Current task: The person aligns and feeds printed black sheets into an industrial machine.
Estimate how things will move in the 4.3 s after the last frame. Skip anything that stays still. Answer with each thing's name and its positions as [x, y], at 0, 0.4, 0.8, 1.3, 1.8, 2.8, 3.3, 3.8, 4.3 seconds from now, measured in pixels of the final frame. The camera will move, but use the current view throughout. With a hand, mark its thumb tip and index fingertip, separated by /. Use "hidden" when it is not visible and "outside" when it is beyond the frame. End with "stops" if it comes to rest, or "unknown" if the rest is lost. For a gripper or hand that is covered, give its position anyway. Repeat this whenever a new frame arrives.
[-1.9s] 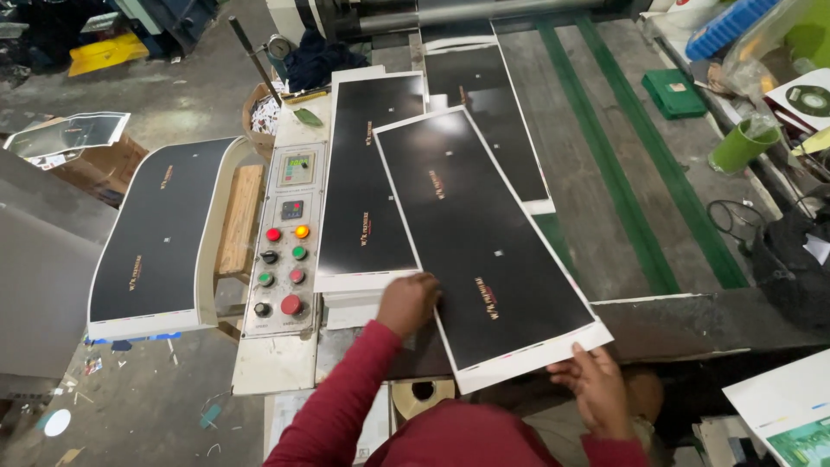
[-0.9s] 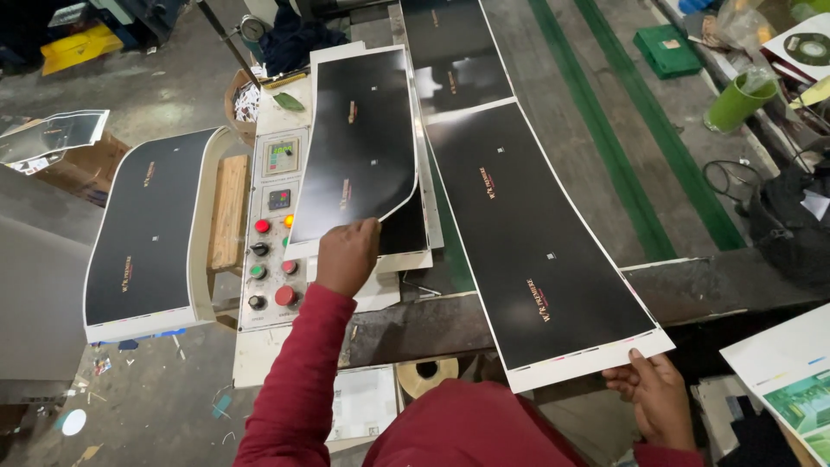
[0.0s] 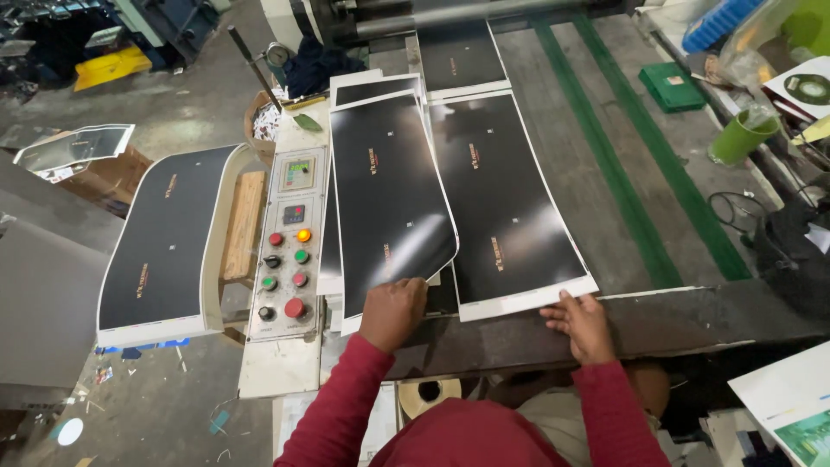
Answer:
black printed sheet: [501, 201] [498, 43] [498, 43] [498, 43] [498, 43] [498, 43] [498, 43] [498, 43] hidden
black printed sheet: [389, 201] [410, 207] [434, 228] [515, 240] [549, 254] [505, 203] [473, 64] stops
black printed sheet: [370, 90] [370, 90] [370, 90] [370, 90] [390, 171] [393, 194] [425, 214] [475, 234] [536, 253]
left hand: [424, 285]/[417, 291] [457, 307]/[453, 305] [496, 342]/[492, 328] [405, 281]/[389, 247] [393, 268]/[389, 260] [423, 286]/[417, 290] [483, 333]/[476, 331] [439, 299]/[440, 287] [404, 288]/[395, 268]
right hand: [564, 294]/[557, 294] [528, 333]/[523, 321] [520, 335]/[512, 337] [605, 350]/[595, 344] [635, 378]/[623, 376] [564, 304]/[557, 304] [519, 344]/[509, 337] [574, 336]/[563, 328] [640, 370]/[629, 367]

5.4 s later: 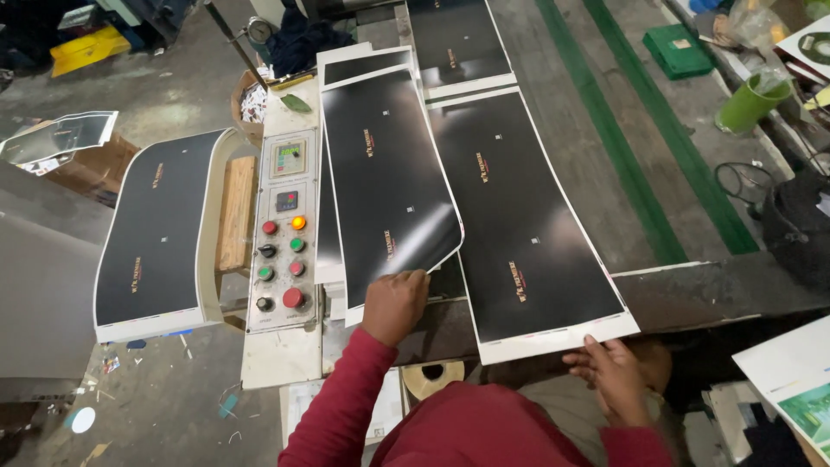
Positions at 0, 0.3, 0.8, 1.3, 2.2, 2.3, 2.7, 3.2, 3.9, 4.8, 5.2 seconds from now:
black printed sheet: [519, 221] [498, 196] [489, 59] [489, 59] [489, 59] [489, 59] [489, 59] [489, 59] [489, 59] hidden hidden
black printed sheet: [386, 188] [383, 190] [410, 212] [467, 224] [539, 242] [540, 242] [531, 239] [496, 197] [456, 48] stops
black printed sheet: [357, 66] [357, 66] [357, 66] [357, 66] [369, 144] [365, 146] [381, 185] [377, 194] [412, 219] [524, 246] [546, 246]
black printed sheet: hidden hidden hidden hidden [406, 232] [406, 232] [406, 232] [406, 232] [406, 232] [406, 232] [371, 152]
left hand: [426, 278]/[420, 284] [426, 277]/[419, 281] [483, 319]/[472, 322] [450, 285]/[446, 275] [376, 224]/[371, 229] [378, 222]/[375, 225] [418, 270]/[410, 278] [421, 280]/[413, 287] [502, 334]/[489, 330] [404, 274]/[396, 257] [383, 234]/[377, 240]
right hand: [587, 337]/[581, 335] [560, 295]/[554, 293] [522, 323]/[513, 316] [569, 322]/[557, 317] [634, 356]/[622, 354] [632, 355]/[621, 353] [619, 350]/[610, 348] [570, 297]/[563, 295] [516, 326]/[502, 332] [639, 351]/[628, 350] [652, 363]/[641, 362]

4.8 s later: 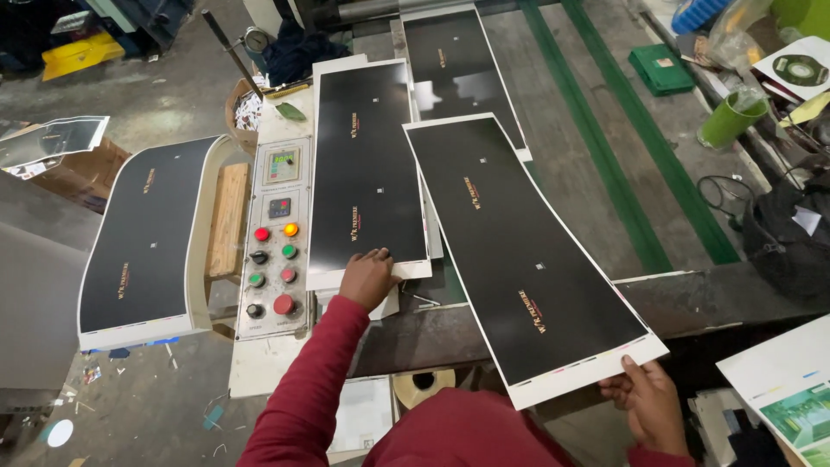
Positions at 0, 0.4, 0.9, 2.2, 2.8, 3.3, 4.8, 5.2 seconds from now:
black printed sheet: [516, 253] [538, 253] [505, 233] [456, 39] stops
black printed sheet: [367, 169] [367, 158] [375, 190] [430, 225] [519, 239] [527, 247] [452, 56] [452, 56]
black printed sheet: hidden [345, 168] [345, 168] [345, 168] [345, 168] [373, 151] [419, 219] [461, 230]
left hand: [398, 280]/[390, 263] [378, 239]/[372, 244] [413, 275]/[406, 282] [469, 316]/[464, 307] [398, 282]/[385, 254] [379, 231]/[375, 236] [500, 336]/[485, 333] [435, 289]/[432, 278]
right hand: [627, 357]/[616, 356] [640, 368]/[629, 367] [596, 346]/[589, 342] [534, 323]/[524, 318] [620, 348]/[610, 344] [624, 359]/[613, 356] [510, 330]/[491, 337] [562, 325]/[553, 321]

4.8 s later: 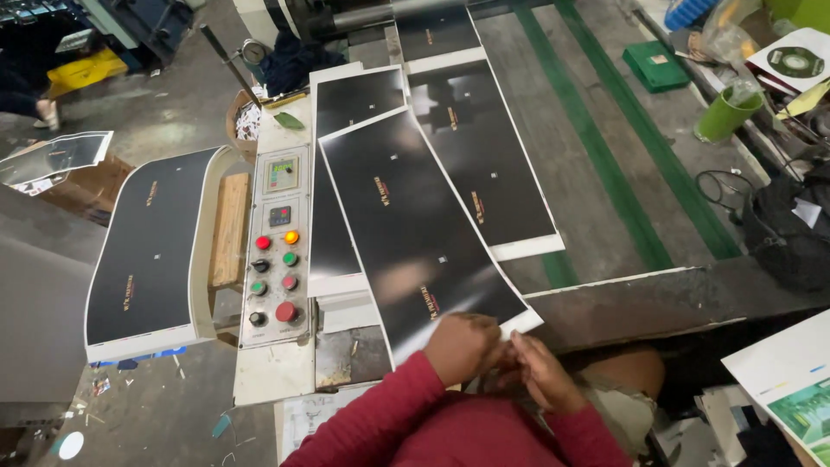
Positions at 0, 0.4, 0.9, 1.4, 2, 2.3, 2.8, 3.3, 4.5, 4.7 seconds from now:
black printed sheet: [412, 233] [459, 239] [512, 250] [532, 254] [509, 237] [492, 211] [446, 56] stops
black printed sheet: [333, 195] [333, 195] [333, 195] [364, 172] [378, 199] [373, 196] [380, 199] [424, 231] [533, 252] [523, 244]
black printed sheet: hidden hidden hidden [353, 87] [353, 87] [353, 87] [353, 87] [353, 87] [361, 161] [376, 172]
left hand: [504, 342]/[489, 340] [438, 296]/[435, 285] [398, 285]/[388, 266] [381, 242]/[376, 248] [415, 280]/[408, 287] [412, 281]/[402, 289] [420, 287]/[417, 282] [501, 350]/[496, 333] [370, 237]/[366, 242] [391, 262]/[385, 270]
right hand: [515, 335]/[496, 343] [567, 329]/[558, 325] [626, 353]/[618, 349] [641, 368]/[632, 366] [594, 354]/[586, 352] [562, 316]/[555, 315] [550, 303]/[548, 290] [512, 335]/[500, 337] [619, 366]/[611, 362] [608, 362]/[599, 359]

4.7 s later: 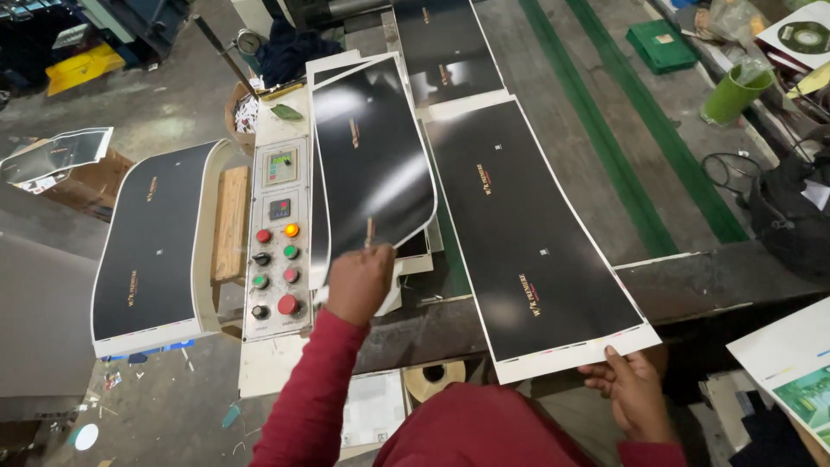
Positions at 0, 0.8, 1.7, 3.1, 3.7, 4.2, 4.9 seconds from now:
black printed sheet: [523, 233] [479, 169] [445, 65] [445, 65] [445, 65] hidden hidden
black printed sheet: [372, 162] [365, 190] [438, 210] [514, 226] [491, 165] [431, 32] [431, 32]
black printed sheet: [412, 245] [412, 245] [412, 245] [373, 181] [379, 199] [428, 275] [464, 229]
left hand: [390, 253]/[384, 261] [397, 278]/[393, 279] [442, 291]/[441, 283] [379, 278]/[375, 276] [384, 295]/[383, 289] [451, 310]/[446, 301] [443, 318]/[439, 305]
right hand: [610, 349]/[602, 346] [551, 265]/[548, 262] [557, 307]/[551, 303] [590, 347]/[582, 345] [558, 265]/[551, 262] [507, 328]/[495, 310] [541, 325]/[531, 322]

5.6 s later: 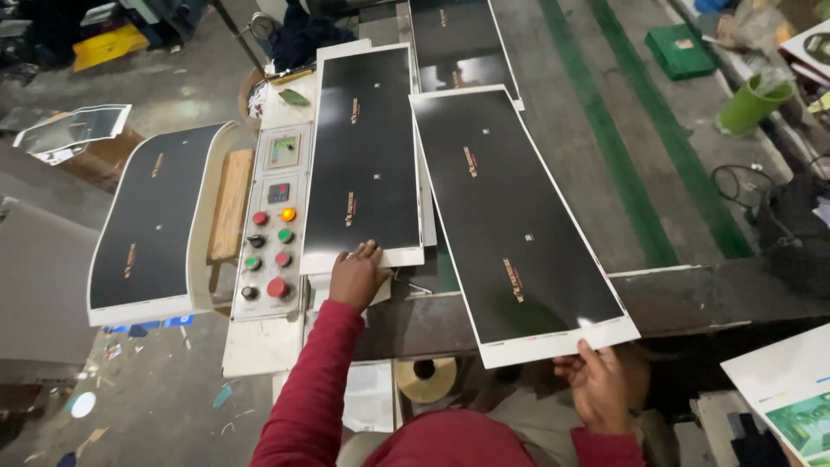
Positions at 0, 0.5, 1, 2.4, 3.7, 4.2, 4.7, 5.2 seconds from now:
black printed sheet: [508, 221] [487, 218] [465, 164] [408, 13] [408, 13] [408, 13] [408, 13] hidden
black printed sheet: [366, 153] [338, 144] [327, 157] [479, 220] [458, 174] [431, 100] stops
black printed sheet: hidden [398, 237] [398, 237] [398, 237] [365, 176] [380, 192] [430, 216] [510, 243]
left hand: [391, 274]/[377, 246] [364, 246]/[363, 248] [381, 277]/[381, 271] [387, 279]/[374, 239] [386, 273]/[384, 271] [431, 296]/[429, 291] [441, 299]/[439, 284] [389, 274]/[382, 242]
right hand: [585, 341]/[578, 332] [573, 344]/[567, 339] [530, 273]/[528, 271] [577, 332]/[570, 327] [551, 295]/[548, 292] [517, 312]/[515, 297] [523, 316]/[515, 315] [612, 352]/[603, 350]

